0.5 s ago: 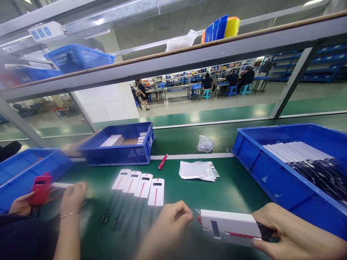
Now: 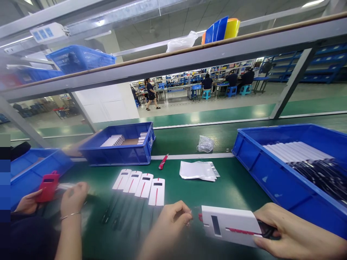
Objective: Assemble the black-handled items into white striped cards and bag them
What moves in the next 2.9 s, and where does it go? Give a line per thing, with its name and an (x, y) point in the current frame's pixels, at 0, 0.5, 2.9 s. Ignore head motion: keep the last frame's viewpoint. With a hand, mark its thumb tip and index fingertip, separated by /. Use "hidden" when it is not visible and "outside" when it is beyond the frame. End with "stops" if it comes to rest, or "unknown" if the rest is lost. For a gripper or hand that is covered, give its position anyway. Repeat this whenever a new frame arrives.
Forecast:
white red-striped card with black handle: (231, 226) hidden (217, 219)
clear plastic bag: (195, 220) (196, 222) (212, 219)
left hand: (191, 213)/(191, 222) (191, 215)/(192, 223) (212, 229)/(212, 201)

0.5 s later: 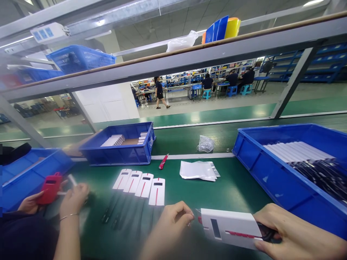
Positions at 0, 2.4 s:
clear plastic bag: (196, 222) (212, 219)
left hand: (191, 214)/(193, 222) (212, 229)/(212, 200)

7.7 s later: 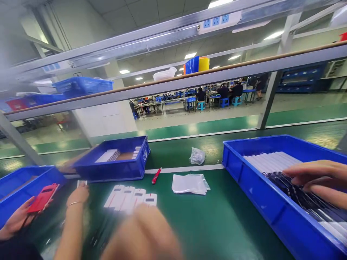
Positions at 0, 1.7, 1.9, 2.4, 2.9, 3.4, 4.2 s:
white red-striped card with black handle: hidden (200, 200) (210, 198) (231, 193) (226, 195) (230, 186) (205, 182)
clear plastic bag: hidden hidden hidden (190, 185) (191, 184) (186, 185) (192, 209)

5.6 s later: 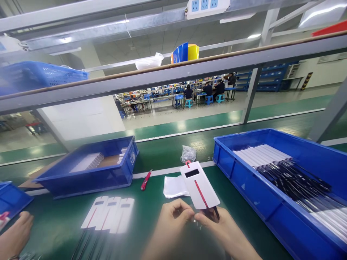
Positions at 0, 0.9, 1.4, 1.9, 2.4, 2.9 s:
white red-striped card with black handle: (200, 186) (201, 187) (201, 189) (196, 191) (197, 195) (206, 197)
clear plastic bag: (195, 223) (198, 222) (201, 219) (204, 224) (204, 230) (199, 230)
left hand: (193, 210)/(192, 218) (194, 211)/(194, 219) (194, 218)/(195, 223) (193, 215)/(201, 210) (196, 224)/(195, 226) (193, 222)/(195, 227)
right hand: (195, 211)/(197, 220) (198, 214)/(199, 219) (199, 218)/(198, 215) (200, 222)/(201, 225) (198, 230)/(203, 230) (201, 212)/(203, 219)

